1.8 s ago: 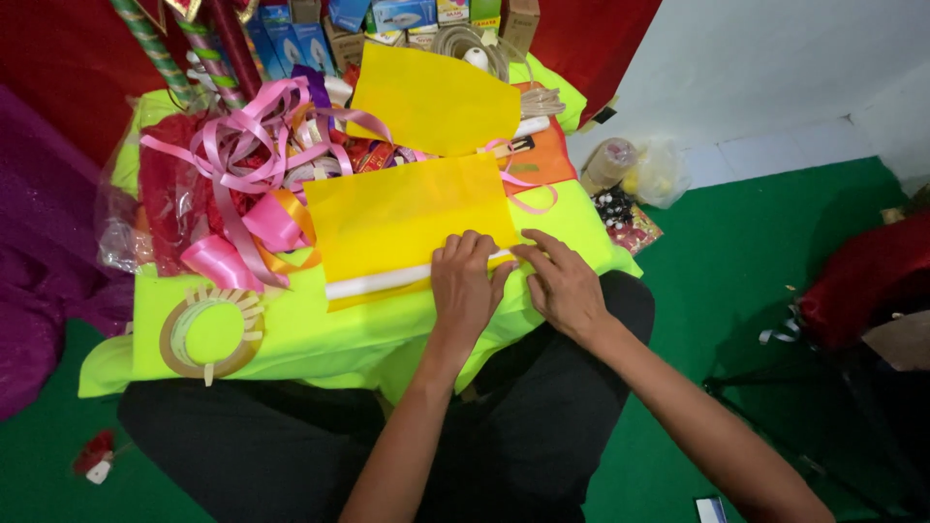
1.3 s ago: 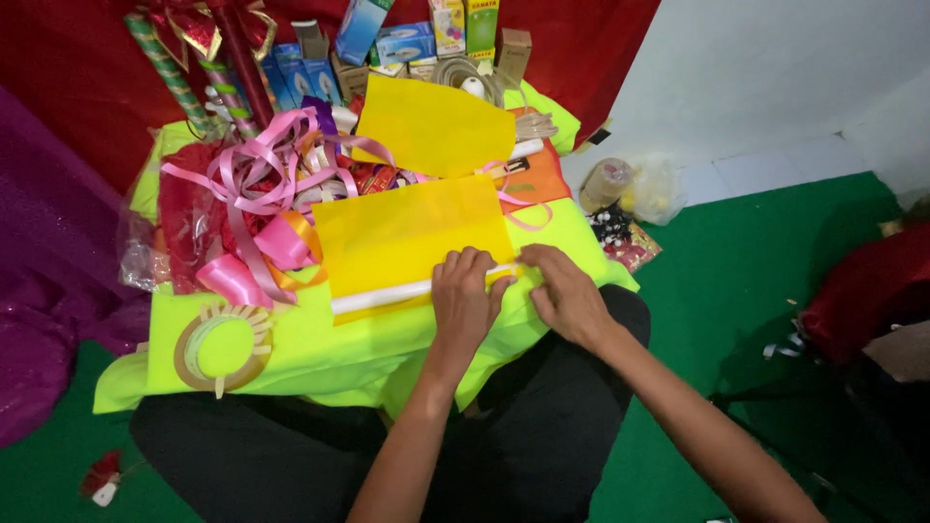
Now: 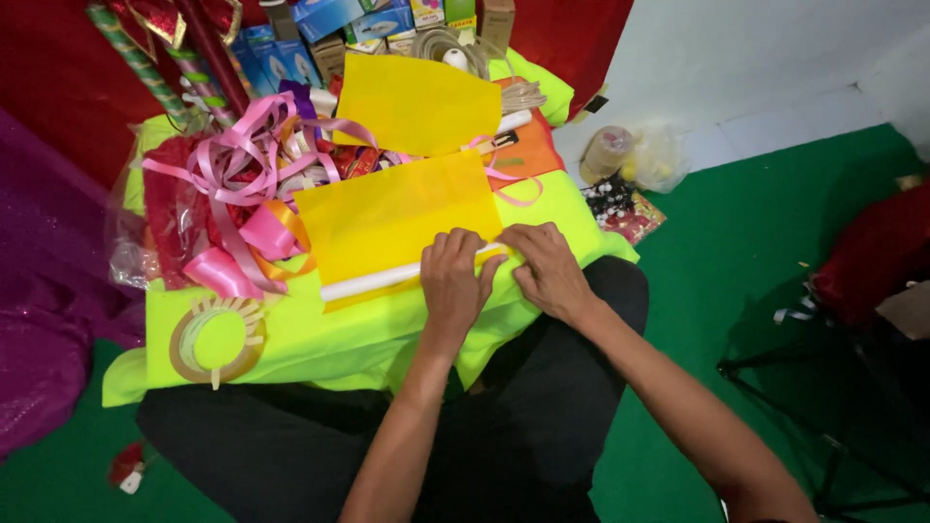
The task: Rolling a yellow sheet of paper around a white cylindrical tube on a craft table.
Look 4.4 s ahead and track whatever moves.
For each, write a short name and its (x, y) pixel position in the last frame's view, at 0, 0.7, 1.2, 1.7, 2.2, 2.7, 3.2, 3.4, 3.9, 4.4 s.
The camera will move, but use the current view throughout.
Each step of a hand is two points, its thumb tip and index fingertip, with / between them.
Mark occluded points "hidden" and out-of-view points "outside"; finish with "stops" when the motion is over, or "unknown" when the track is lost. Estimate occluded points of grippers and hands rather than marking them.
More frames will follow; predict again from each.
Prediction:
left hand: (506, 257)/(484, 251) (506, 256)/(484, 250) (504, 255)/(484, 251) (464, 272)/(453, 250) (392, 283)/(389, 283) (381, 288)/(375, 288) (372, 289)/(381, 282) (374, 293)/(382, 282) stops
right hand: (519, 264)/(496, 242) (521, 263)/(495, 241) (505, 243)/(493, 236) (488, 249)/(491, 242) (488, 249)/(488, 242) (489, 252)/(486, 240) (494, 234)/(487, 227) (471, 198)/(466, 188) (374, 187)/(372, 172) (395, 237)/(393, 226)

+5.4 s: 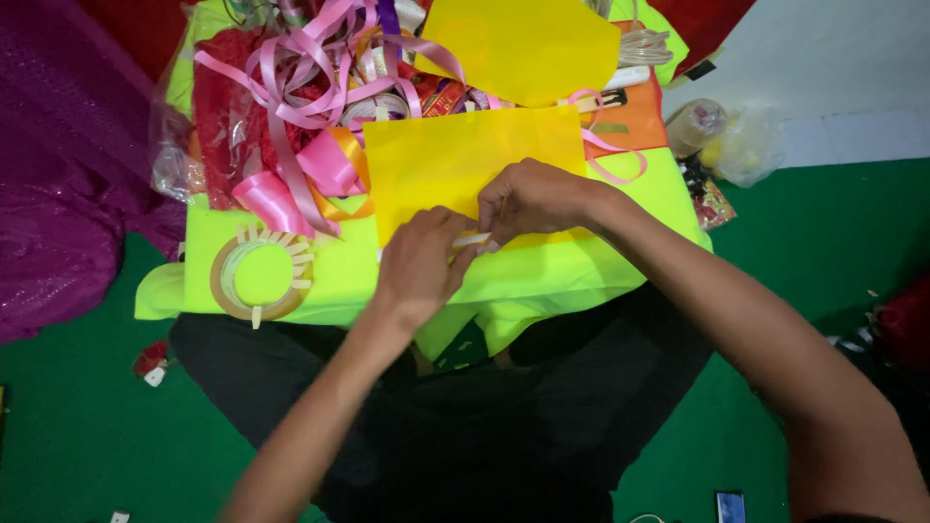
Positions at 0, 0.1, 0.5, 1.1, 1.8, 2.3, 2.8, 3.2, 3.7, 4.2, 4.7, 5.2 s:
left hand: (478, 251)/(479, 235) (483, 251)/(481, 239) (479, 242)/(485, 239) (482, 236)/(481, 241) (490, 234)/(485, 236) (494, 239)/(501, 236) (496, 245)/(510, 231) (491, 243)/(511, 226) (499, 233)/(505, 232) (500, 234)/(504, 231) (498, 230)/(505, 225) (496, 226)/(505, 222)
right hand: (489, 253)/(483, 236) (489, 252)/(483, 235) (488, 253)/(484, 235) (504, 225)/(500, 204) (514, 240)/(511, 237) (508, 200)/(507, 189) (465, 131)/(472, 123) (469, 120)/(487, 115) (614, 238)/(612, 232) (592, 228)/(593, 234) (589, 213)/(594, 231) (583, 211)/(594, 227)

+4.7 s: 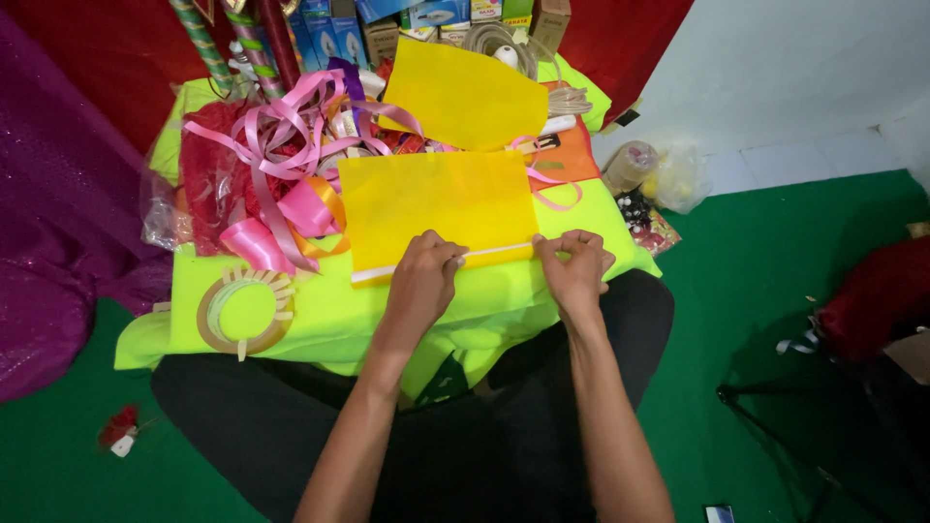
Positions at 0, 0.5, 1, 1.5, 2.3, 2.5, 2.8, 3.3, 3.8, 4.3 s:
left hand: (460, 259)/(466, 254) (459, 256)/(466, 253) (460, 260)/(466, 256) (460, 262)/(466, 255) (460, 259)/(466, 254) (459, 260)/(465, 255) (460, 259)/(465, 254) (461, 260)/(467, 259) (429, 272)/(424, 253) (394, 271)/(391, 269)
right hand: (539, 240)/(545, 256) (534, 238)/(544, 251) (577, 238)/(574, 230) (534, 260)/(533, 244) (535, 251)/(533, 239) (534, 252)/(531, 239) (530, 260)/(531, 237) (480, 271)/(474, 264) (471, 266)/(467, 265) (472, 265)/(468, 268)

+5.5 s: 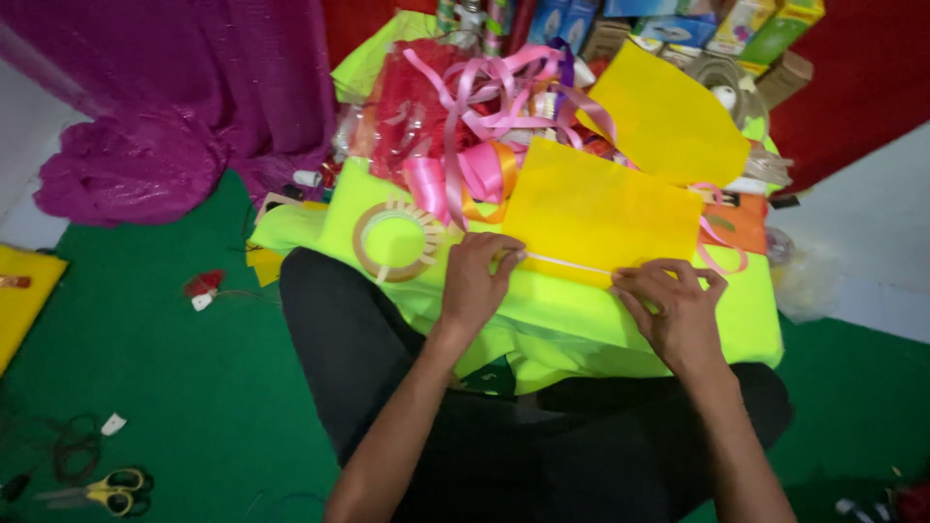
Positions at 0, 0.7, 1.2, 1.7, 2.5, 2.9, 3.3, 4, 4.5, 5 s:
small strip of masking tape: (382, 273) (382, 273) hidden hidden hidden (518, 254) (526, 261) stops
left hand: (524, 253)/(526, 249) (519, 269)/(512, 251) (480, 248)/(479, 239) (507, 253)/(506, 252) (518, 251)/(517, 251) (510, 253)/(504, 255) (519, 251)/(520, 254) (516, 251)/(521, 254) (526, 264)/(521, 255) (525, 263)/(522, 254)
right hand: (622, 291)/(616, 286) (402, 258)/(398, 249) (414, 267)/(444, 247) (366, 266)/(373, 277) (387, 280)/(378, 266) (521, 245)/(524, 245) (534, 254)/(535, 256) (529, 255)/(529, 254) stops

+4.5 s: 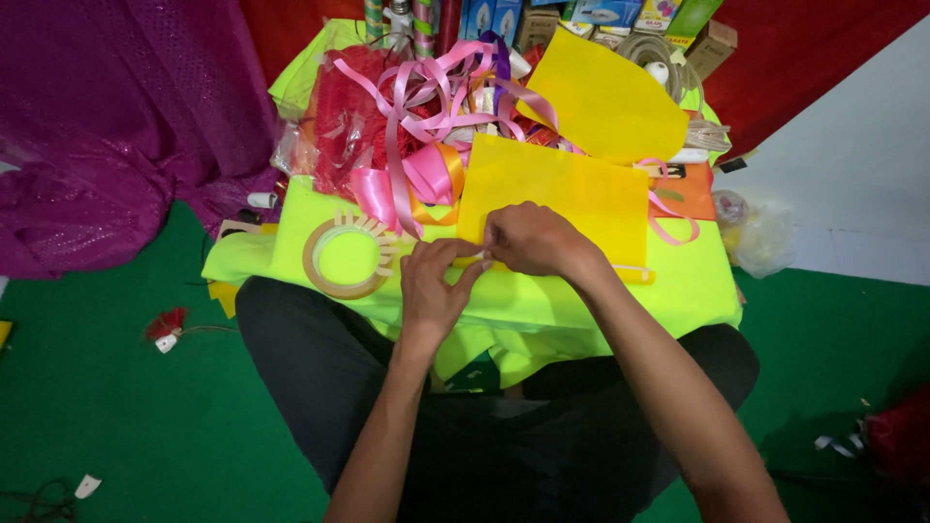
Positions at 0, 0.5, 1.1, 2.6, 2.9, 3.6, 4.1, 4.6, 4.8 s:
left hand: (488, 262)/(482, 253) (488, 261)/(484, 252) (488, 265)/(474, 248) (488, 262)/(481, 255) (489, 261)/(479, 248) (488, 265)/(493, 251) stops
right hand: (490, 251)/(492, 250) (486, 249)/(489, 249) (485, 242)/(488, 242) (516, 270)/(511, 258) (512, 270)/(511, 256) (539, 261)/(530, 247) (580, 183)/(579, 151) (588, 165)/(581, 150) (582, 182)/(570, 170)

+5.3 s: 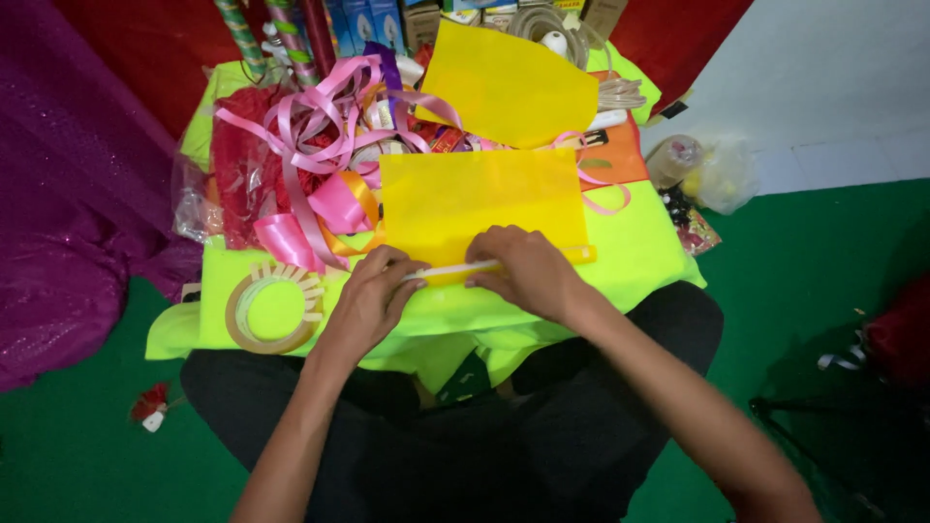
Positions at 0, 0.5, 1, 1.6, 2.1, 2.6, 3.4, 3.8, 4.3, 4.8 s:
small strip of masking tape: hidden (422, 276) (420, 272) (471, 184) (465, 172) (467, 171) (468, 166) (471, 167) (470, 165) (474, 156)
right hand: (474, 280)/(469, 261) (428, 273)/(424, 269) (428, 271)/(424, 272) (472, 169)/(474, 168) (472, 158)/(473, 162) (473, 158)/(474, 163) (474, 152)/(471, 162) (473, 154)/(473, 163) (478, 153)/(480, 161) (481, 145)/(486, 147)

